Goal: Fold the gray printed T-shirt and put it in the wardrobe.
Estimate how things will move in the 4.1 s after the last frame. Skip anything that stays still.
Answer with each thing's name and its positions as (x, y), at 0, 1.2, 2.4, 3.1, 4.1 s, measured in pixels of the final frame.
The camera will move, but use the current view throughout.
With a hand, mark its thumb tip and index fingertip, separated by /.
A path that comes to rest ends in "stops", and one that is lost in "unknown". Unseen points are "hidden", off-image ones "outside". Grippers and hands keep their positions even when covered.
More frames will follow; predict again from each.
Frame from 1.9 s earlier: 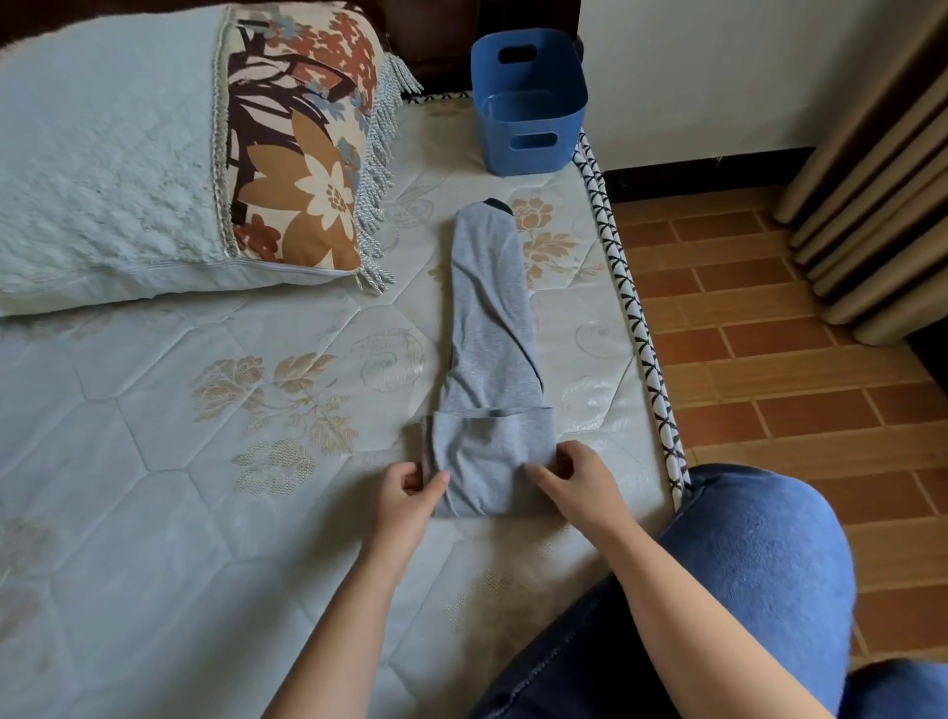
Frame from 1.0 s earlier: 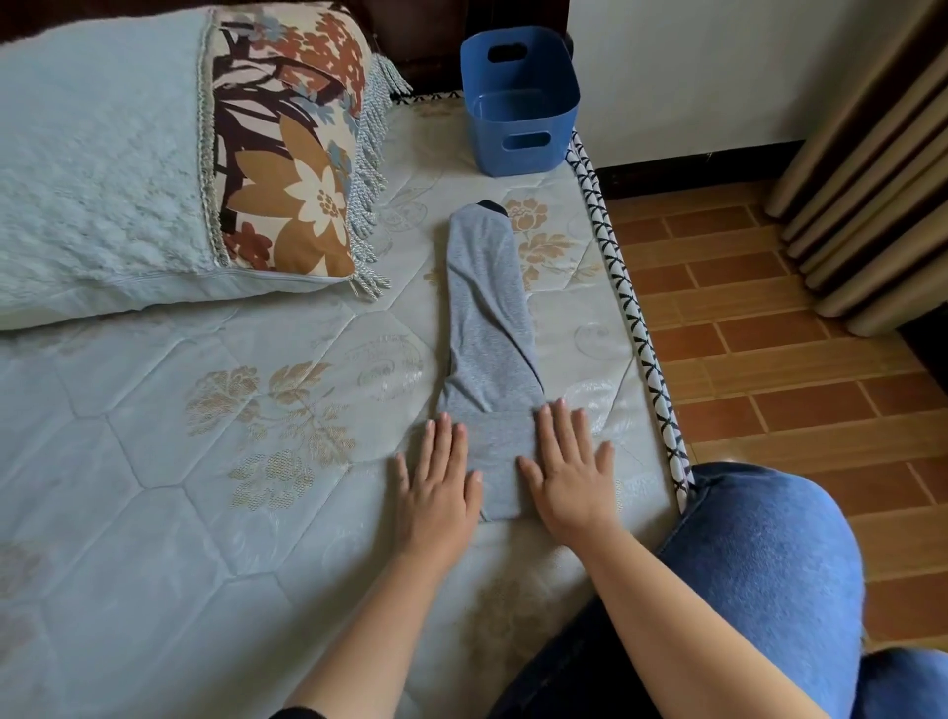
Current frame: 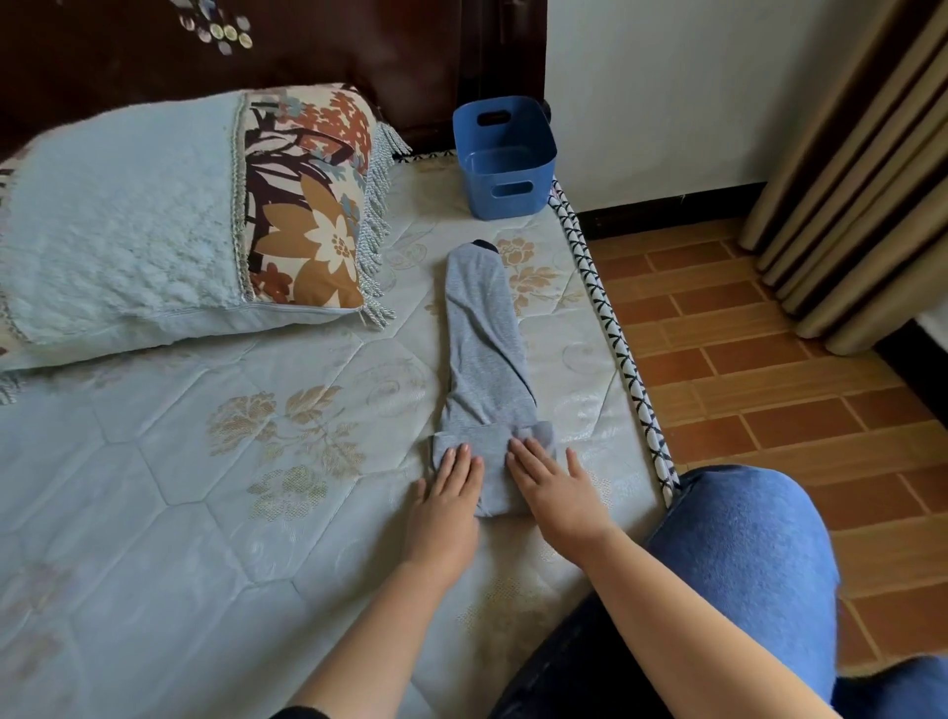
gray T-shirt with black trim: (487, 390) (506, 451) (503, 454) (504, 448) (524, 524)
left hand: (468, 498)/(477, 440) (457, 485)/(457, 500) (475, 496)/(452, 467) (498, 590)/(473, 480) (514, 563)/(502, 542)
right hand: (531, 500)/(509, 444) (546, 480)/(574, 489) (536, 464)/(561, 416) (521, 543)/(524, 474) (546, 533)/(552, 536)

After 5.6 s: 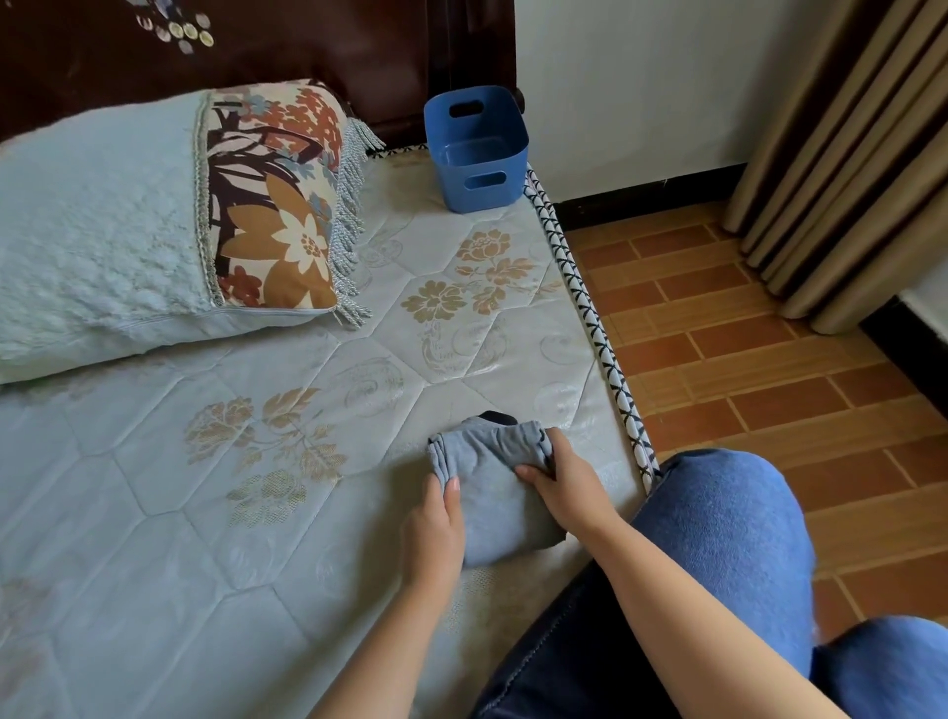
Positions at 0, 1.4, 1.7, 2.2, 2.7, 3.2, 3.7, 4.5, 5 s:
gray T-shirt with black trim: (496, 489) (492, 467) (495, 481) (496, 479) (500, 477) (515, 450) (502, 474) stops
left hand: (449, 477)/(447, 489) (476, 481)/(471, 442) (487, 486)/(476, 445) (496, 500)/(494, 460) (529, 599)/(502, 491) (501, 488)/(496, 450) (454, 478)/(466, 483) (473, 474)/(454, 498) (465, 476)/(450, 497)
right hand: (514, 463)/(534, 453) (497, 488)/(486, 443) (500, 463)/(513, 451) (495, 489)/(499, 457) (556, 452)/(561, 433) (563, 431)/(549, 444) (537, 448)/(542, 449) (516, 477)/(516, 420) (488, 498)/(492, 469)

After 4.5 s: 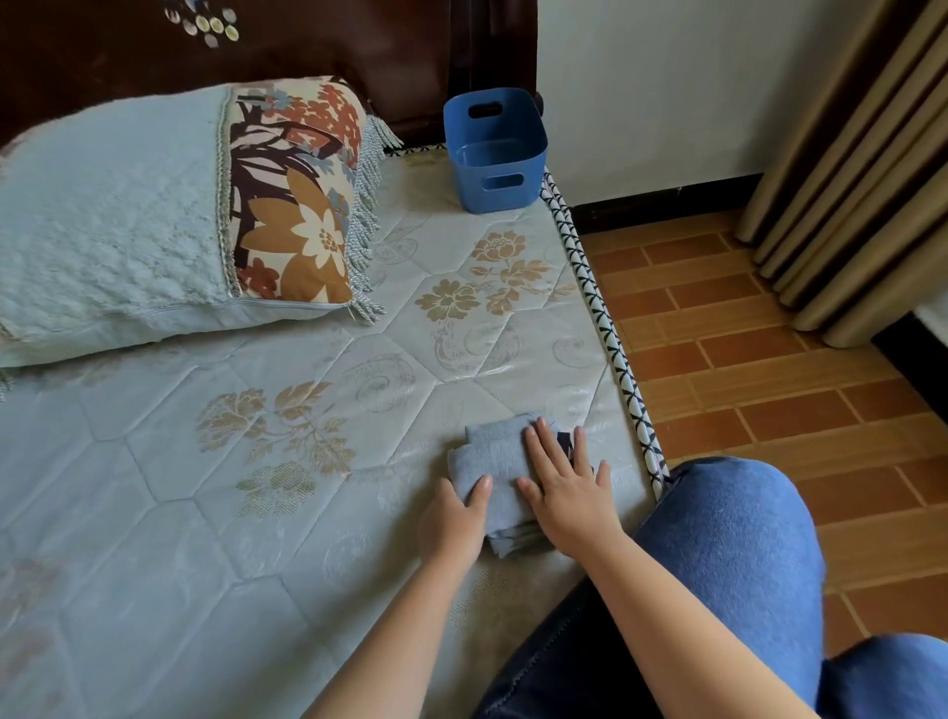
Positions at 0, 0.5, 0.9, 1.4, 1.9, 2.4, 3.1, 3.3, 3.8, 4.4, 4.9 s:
gray T-shirt with black trim: (510, 480) (506, 475) (512, 482) (526, 477) (717, 417) outside hidden hidden hidden hidden hidden
left hand: (483, 474)/(463, 497) (475, 475)/(459, 496) (481, 477)/(465, 501) (510, 476)/(503, 471) (689, 397)/(676, 394) outside unknown
right hand: (528, 477)/(528, 421) (498, 498)/(501, 470) (530, 464)/(575, 424) (549, 452)/(549, 461) (766, 405)/(744, 392) outside unknown

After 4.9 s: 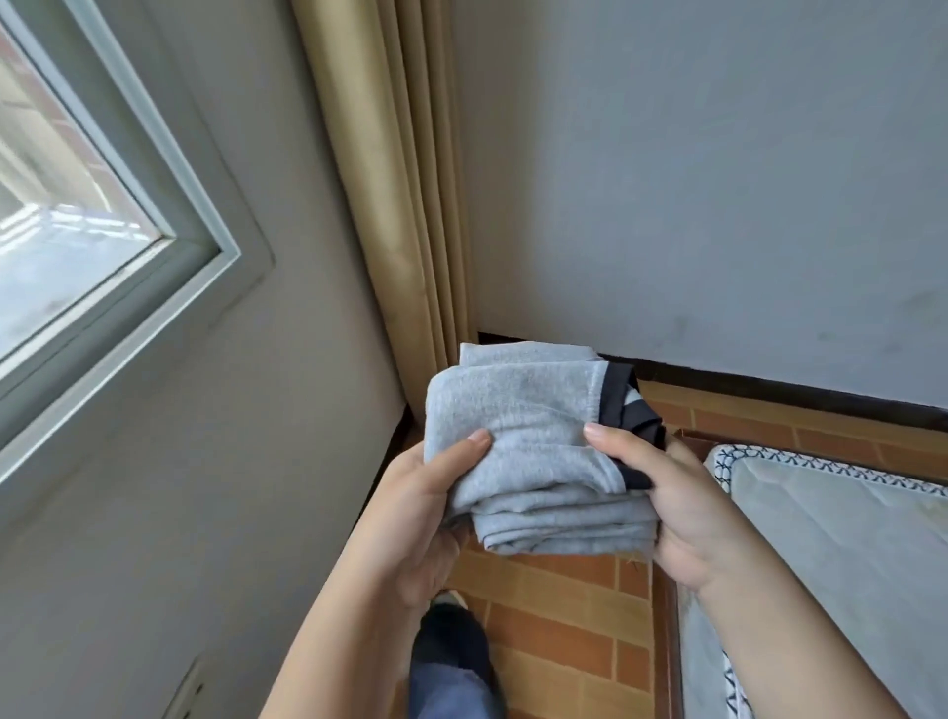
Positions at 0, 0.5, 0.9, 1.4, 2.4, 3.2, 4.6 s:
gray T-shirt with black trim: (539, 446) (516, 221) (643, 158) (812, 128) outside outside outside
left hand: (489, 437)/(513, 444) (489, 206)/(505, 226) (620, 140)/(625, 166) (793, 105)/(795, 132) outside outside outside
right hand: (586, 439)/(565, 439) (538, 208)/(535, 207) (664, 137)/(659, 156) (841, 119)/(828, 123) outside outside outside

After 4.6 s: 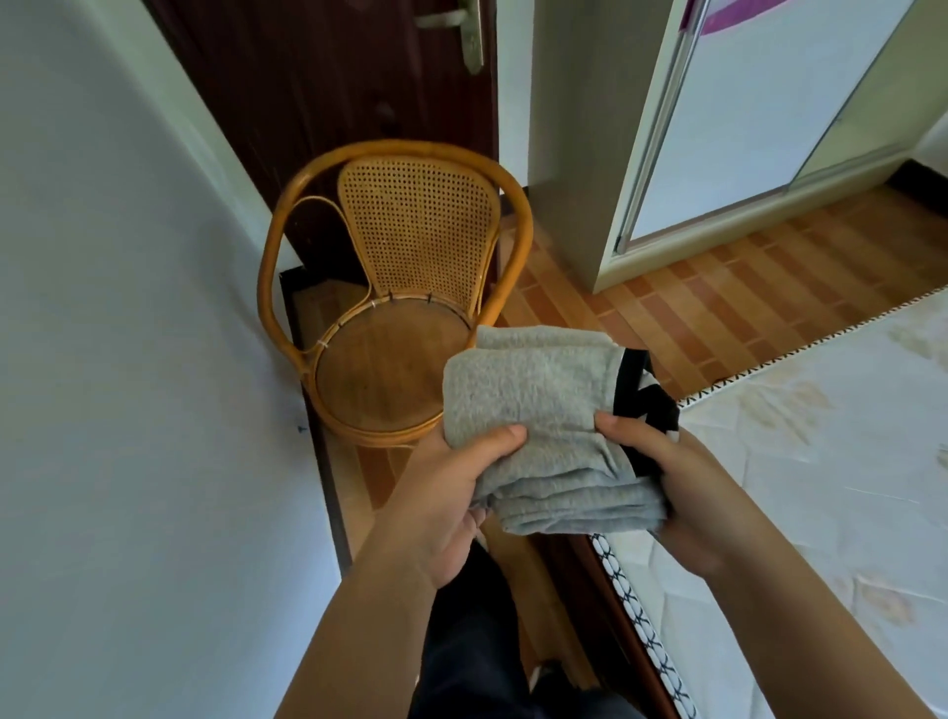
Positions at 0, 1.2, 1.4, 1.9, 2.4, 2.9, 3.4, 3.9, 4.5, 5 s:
gray T-shirt with black trim: (555, 430) (592, 168) (625, 141) (781, 60) (933, 10) outside outside outside outside outside
left hand: (527, 433)/(517, 399) (567, 154)/(577, 147) (602, 125)/(611, 125) (766, 34)/(761, 57) outside/(910, 10) outside outside outside outside outside
right hand: (595, 420)/(558, 403) (624, 148)/(611, 163) (662, 122)/(644, 140) (824, 39)/(791, 66) outside/(942, 18) outside outside outside outside outside

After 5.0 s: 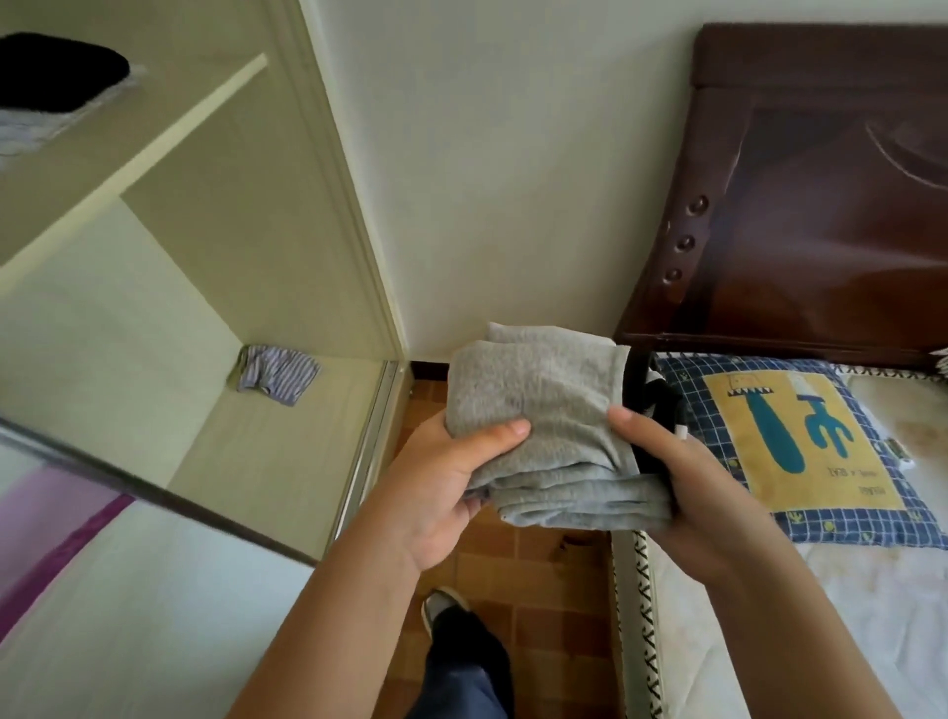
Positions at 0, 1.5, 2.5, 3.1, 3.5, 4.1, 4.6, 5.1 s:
gray T-shirt with black trim: (561, 426) (207, 82) outside outside outside outside outside outside
left hand: (528, 430)/(521, 405) (192, 72)/(180, 92) outside outside outside outside outside outside
right hand: (604, 419)/(562, 408) (220, 56)/(194, 73) outside outside outside outside outside outside

